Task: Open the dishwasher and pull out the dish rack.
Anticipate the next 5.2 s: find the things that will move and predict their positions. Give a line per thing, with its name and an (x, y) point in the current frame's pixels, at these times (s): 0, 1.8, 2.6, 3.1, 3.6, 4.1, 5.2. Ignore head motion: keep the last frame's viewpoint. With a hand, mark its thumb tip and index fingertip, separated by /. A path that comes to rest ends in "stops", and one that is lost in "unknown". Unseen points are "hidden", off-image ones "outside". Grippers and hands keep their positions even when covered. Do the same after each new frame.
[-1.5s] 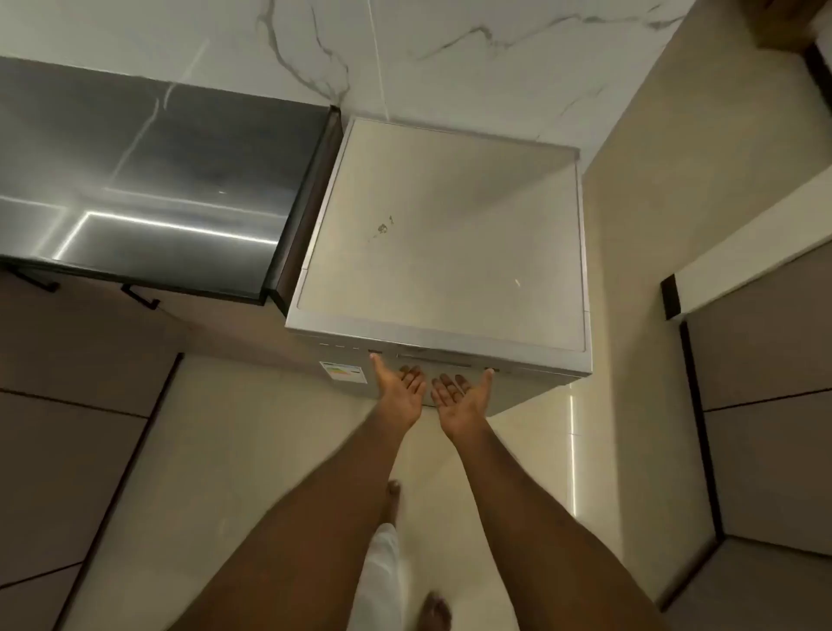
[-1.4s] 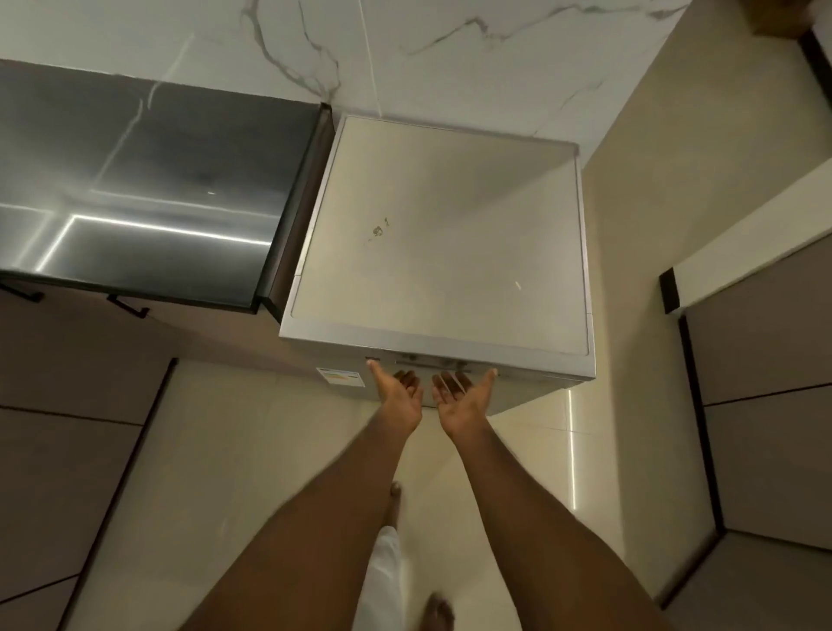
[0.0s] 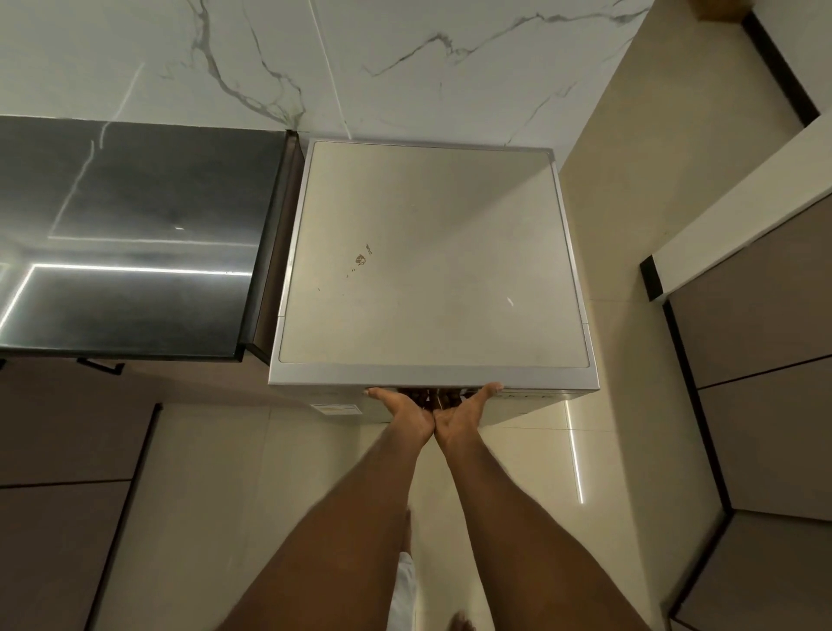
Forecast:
silver dishwasher door: (435, 403) hidden (424, 510) (423, 526) (421, 537) (419, 537) (419, 517)

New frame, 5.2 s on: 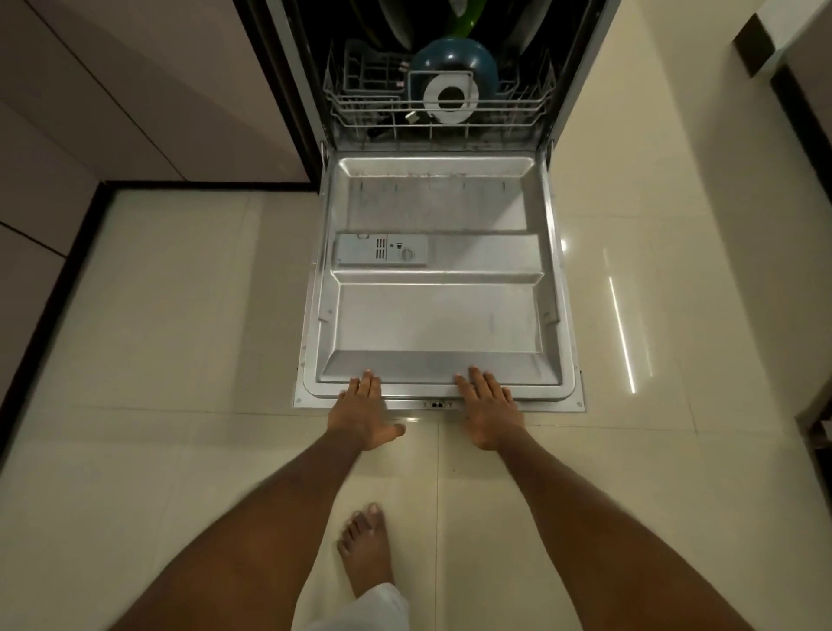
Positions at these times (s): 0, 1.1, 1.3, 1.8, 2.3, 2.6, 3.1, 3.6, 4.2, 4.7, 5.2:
wire dish rack with plates: (439, 91) (439, 91) (439, 91) (439, 91) (439, 91) (434, 91) (437, 93) (437, 92) (437, 105) (437, 108) (435, 128)
left hand: (403, 424)/(374, 372) (335, 231)/(324, 165) (351, 206)/(343, 143) (405, 120)/(390, 65) (415, 99)/(404, 50) (415, 85)/(411, 59) (408, 115)/(412, 75) (407, 120)/(410, 87) (356, 149)/(355, 127) (344, 152)/(349, 154) (336, 219)/(347, 209)
right hand: (469, 413)/(461, 370) (472, 240)/(481, 211) (466, 205)/(474, 178) (497, 127)/(501, 103) (457, 84)/(461, 55) (458, 86)/(456, 63) (466, 104)/(460, 89) (460, 82)/(461, 96) (490, 150)/(492, 126) (501, 150)/(505, 153) (502, 205)/(497, 205)

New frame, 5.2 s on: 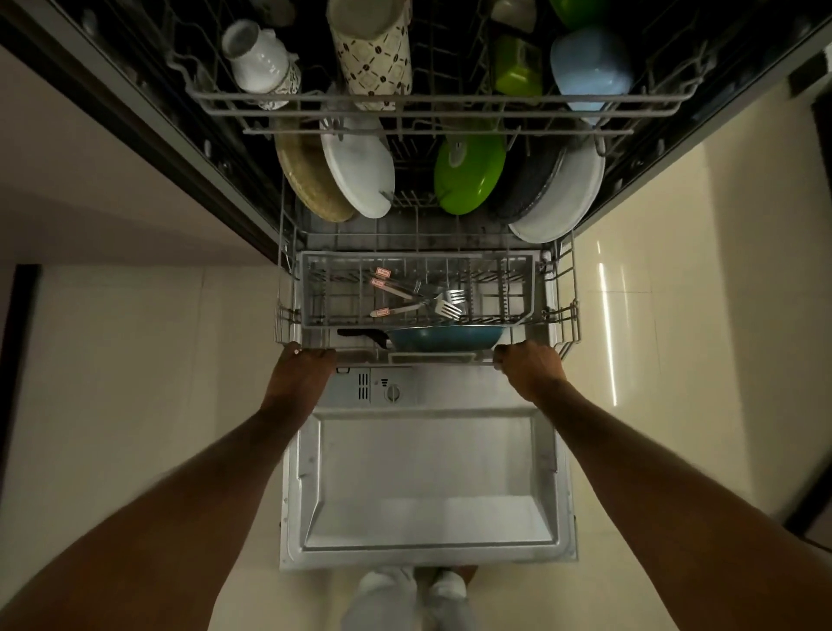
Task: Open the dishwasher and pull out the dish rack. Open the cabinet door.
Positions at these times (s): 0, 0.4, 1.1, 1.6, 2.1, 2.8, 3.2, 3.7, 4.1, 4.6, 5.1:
wire dish rack with plates: (426, 241) (425, 262) (422, 275) (429, 347) (426, 365) stops
wire dish rack with cups and bowls: (439, 65) (439, 65) (439, 65) (439, 65) (439, 65) (439, 65) (439, 65) (440, 71) (447, 71) (445, 107) (451, 187)
left hand: (313, 389)/(325, 375) (335, 407)/(332, 386) (309, 417)/(324, 403) (321, 513)/(334, 497) (311, 541)/(331, 520) (318, 548)/(326, 530) (316, 399)/(329, 367) (356, 124)/(301, 107) (370, 101)/(307, 139) (368, 218)/(313, 226) (365, 339)/(302, 330)
right hand: (505, 363)/(499, 356) (492, 388)/(500, 378) (502, 405)/(504, 400) (526, 501)/(507, 487) (526, 530)/(512, 513) (535, 517)/(536, 490) (526, 380)/(518, 329) (533, 124)/(549, 79) (510, 110)/(532, 120) (520, 231)/(541, 222) (519, 336)/(545, 303)

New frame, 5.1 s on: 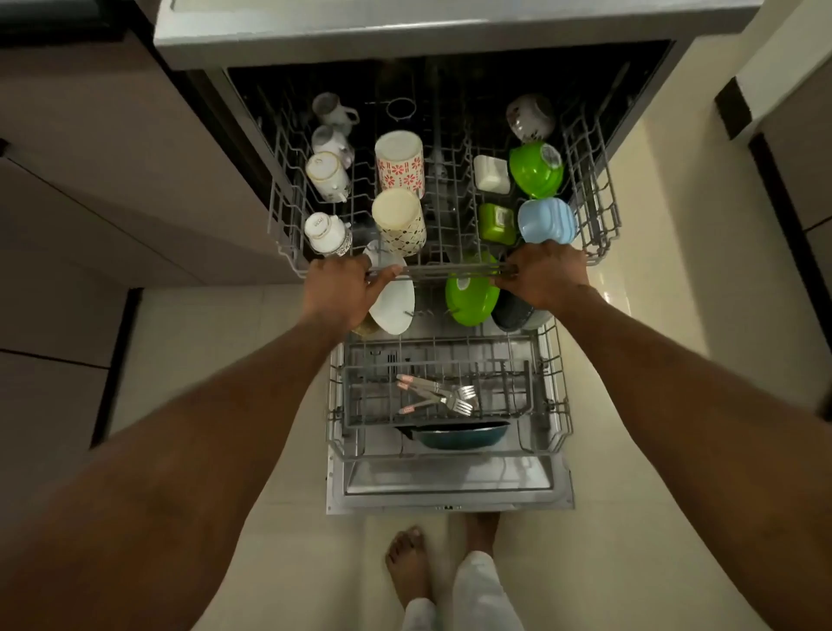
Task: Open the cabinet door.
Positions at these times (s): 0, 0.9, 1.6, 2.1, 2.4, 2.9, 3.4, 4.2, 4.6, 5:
wire dish rack with cups and bowls: (442, 185) (446, 234) (449, 283) (452, 355) (454, 388) (471, 470) (471, 470) hidden hidden hidden
left hand: (400, 268)/(360, 279) (405, 333)/(368, 349) (403, 390)/(370, 399) (399, 456)/(367, 466) (397, 461)/(367, 470) (395, 452)/(369, 411) (216, 273)/outside unknown
right hand: (490, 277)/(508, 261) (504, 332)/(532, 333) (511, 386)/(539, 379) (519, 445)/(539, 442) (519, 447)/(537, 443) (506, 443)/(535, 399) (624, 180)/outside unknown

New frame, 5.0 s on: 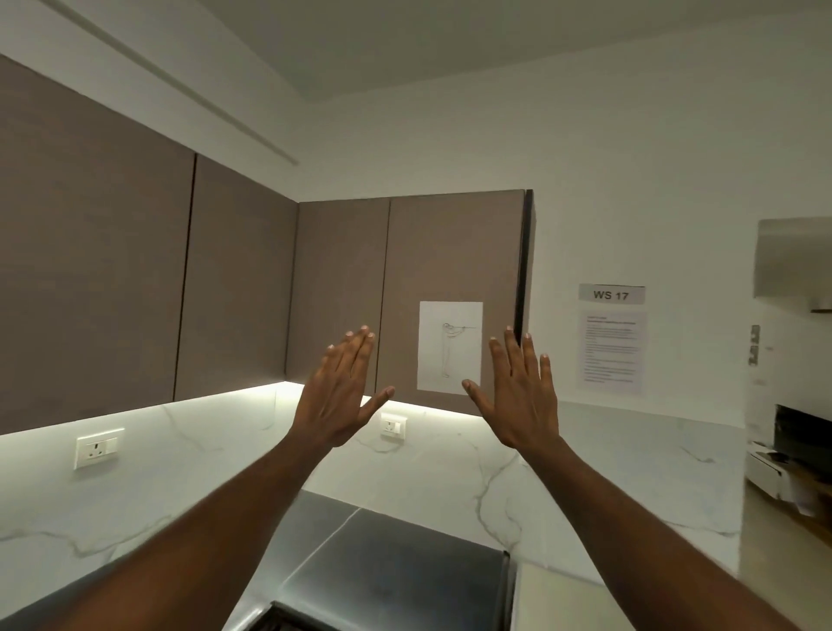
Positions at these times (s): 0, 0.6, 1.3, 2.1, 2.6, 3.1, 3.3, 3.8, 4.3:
brown cabinet door with paper drawing: (452, 299) (452, 299) (452, 299) (446, 304) (432, 295) (431, 292) (446, 289) (494, 297) (541, 297)
left hand: (389, 386)/(366, 338) (339, 389)/(331, 355) (365, 370)/(361, 348) (375, 358)/(368, 338) (374, 339)/(375, 339) (384, 368)/(379, 356) (405, 377)/(401, 368) (498, 409)/(480, 347) (566, 421)/(538, 362)
right hand: (467, 378)/(496, 338) (391, 391)/(413, 362) (387, 405)/(393, 363) (378, 370)/(380, 360) (366, 408)/(369, 373) (365, 330)/(389, 308) (396, 326)/(411, 295) (451, 322)/(476, 297) (529, 367)/(529, 332)

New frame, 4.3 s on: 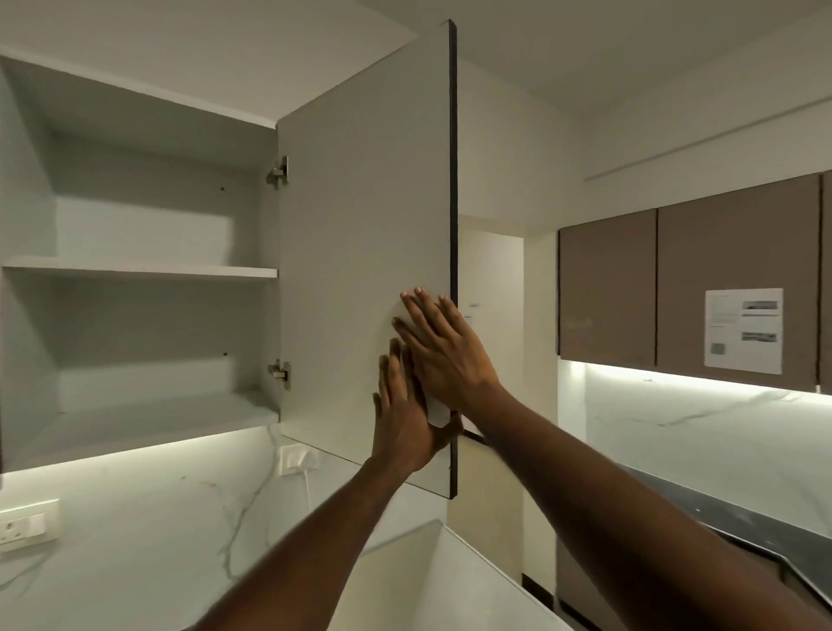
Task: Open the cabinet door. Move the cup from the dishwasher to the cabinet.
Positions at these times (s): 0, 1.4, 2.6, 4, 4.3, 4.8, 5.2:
brown cabinet door with paper drawing: (364, 267) (360, 445) stops
left hand: (470, 412)/(407, 349) outside outside outside outside outside outside
right hand: (407, 358)/(399, 312) outside outside outside outside outside outside

